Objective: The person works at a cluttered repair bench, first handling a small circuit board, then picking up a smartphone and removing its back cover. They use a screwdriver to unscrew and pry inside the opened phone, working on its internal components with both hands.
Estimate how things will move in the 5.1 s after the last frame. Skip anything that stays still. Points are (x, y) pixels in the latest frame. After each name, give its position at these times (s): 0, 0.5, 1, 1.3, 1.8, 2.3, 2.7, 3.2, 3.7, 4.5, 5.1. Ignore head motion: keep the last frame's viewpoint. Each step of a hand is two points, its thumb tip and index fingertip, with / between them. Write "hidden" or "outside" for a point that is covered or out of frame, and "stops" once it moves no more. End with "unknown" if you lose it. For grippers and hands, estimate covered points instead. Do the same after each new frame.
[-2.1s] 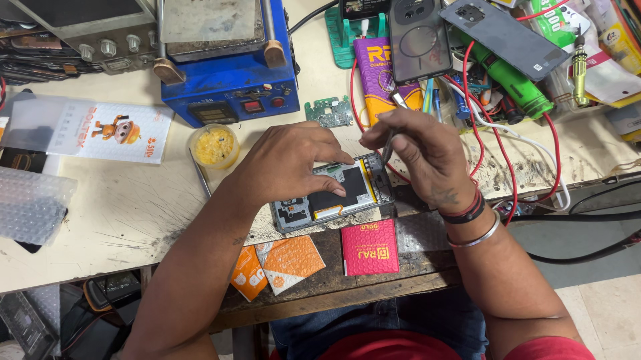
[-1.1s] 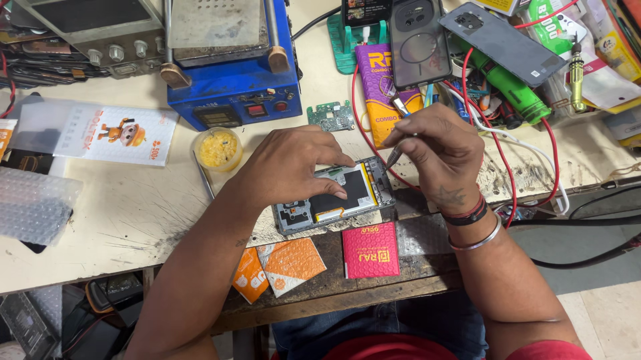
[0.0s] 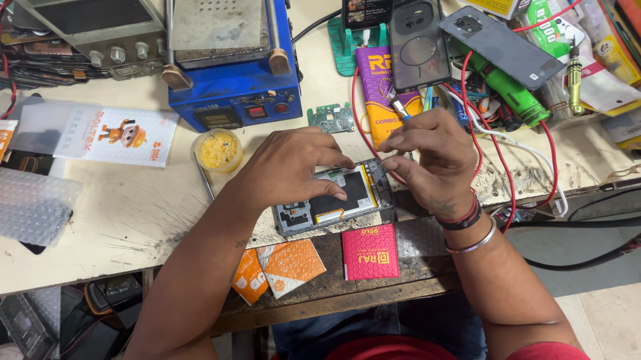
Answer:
right hand: (383, 160)/(394, 139) (388, 153)/(395, 133) (395, 148)/(394, 128) (388, 155)/(395, 135) (391, 149)/(393, 130) (389, 154)/(390, 135) (394, 151)/(393, 131) (394, 152)/(392, 130) (389, 158)/(392, 132) (391, 152)/(397, 123) (388, 156)/(394, 128)

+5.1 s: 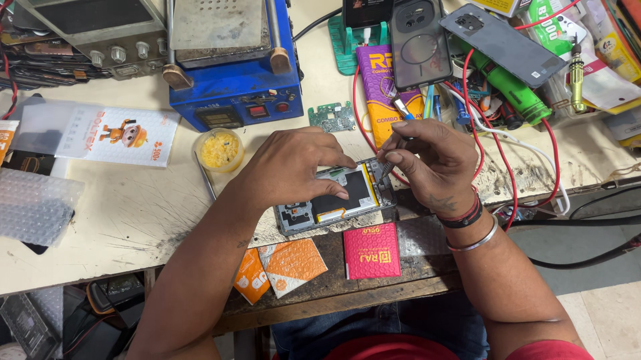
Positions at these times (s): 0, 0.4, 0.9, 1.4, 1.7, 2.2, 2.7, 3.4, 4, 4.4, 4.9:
right hand: (389, 154)/(395, 127) (385, 158)/(397, 129) (383, 161)/(400, 130) (384, 159)/(400, 129) (384, 159)/(399, 131) (385, 165)/(386, 142) (389, 163)/(386, 145) (387, 162)/(384, 140) (389, 156)/(392, 139) stops

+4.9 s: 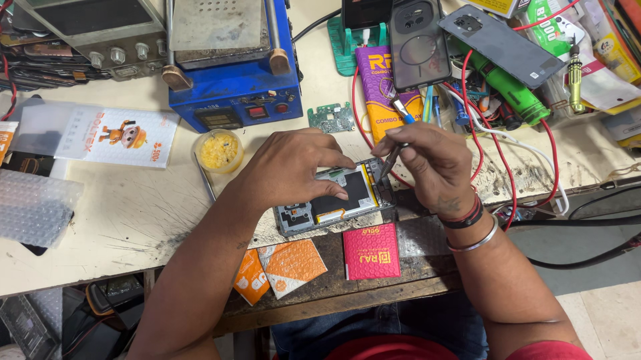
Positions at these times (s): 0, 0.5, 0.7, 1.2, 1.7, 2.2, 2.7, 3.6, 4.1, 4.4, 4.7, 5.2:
right hand: (396, 154)/(391, 136) (393, 164)/(392, 141) (394, 157)/(399, 137) (395, 157)/(395, 136) (394, 156)/(394, 135) (394, 154)/(390, 129) (394, 155)/(391, 132) (390, 158)/(394, 131) (389, 158)/(392, 127) (398, 150)/(396, 120) (399, 150)/(399, 121) (408, 148)/(414, 123)

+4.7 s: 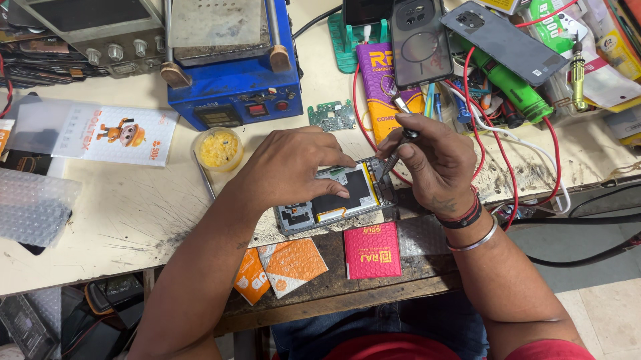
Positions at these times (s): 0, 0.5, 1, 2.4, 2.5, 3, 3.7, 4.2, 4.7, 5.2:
small dark precision screwdriver: (393, 158) (398, 154) (392, 155) (403, 144) (405, 143) (406, 157) (402, 162) stops
left hand: (343, 203)/(351, 167) (344, 202)/(353, 167) (350, 190)/(349, 176) (308, 139)/(323, 135) (309, 132)/(322, 126) (340, 194)/(343, 166) (336, 200)/(343, 167) stops
right hand: (400, 148)/(400, 118) (409, 146)/(416, 120) (406, 146)/(423, 128) (420, 132)/(438, 117) (422, 130)/(440, 114) (406, 136)/(419, 116) (401, 145)/(410, 126) (402, 146)/(409, 129) (390, 172)/(396, 152) (391, 171)/(393, 158)

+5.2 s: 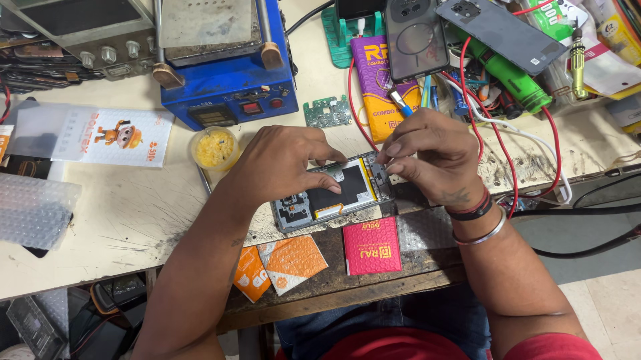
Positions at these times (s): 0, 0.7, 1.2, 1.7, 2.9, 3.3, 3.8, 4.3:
right hand: (389, 166)/(391, 153) (390, 170)/(391, 156) (390, 161)/(394, 145) (386, 160)/(385, 145) (390, 159)/(395, 144) (387, 161)/(393, 145) (392, 154)/(391, 139) (395, 153)/(390, 135)

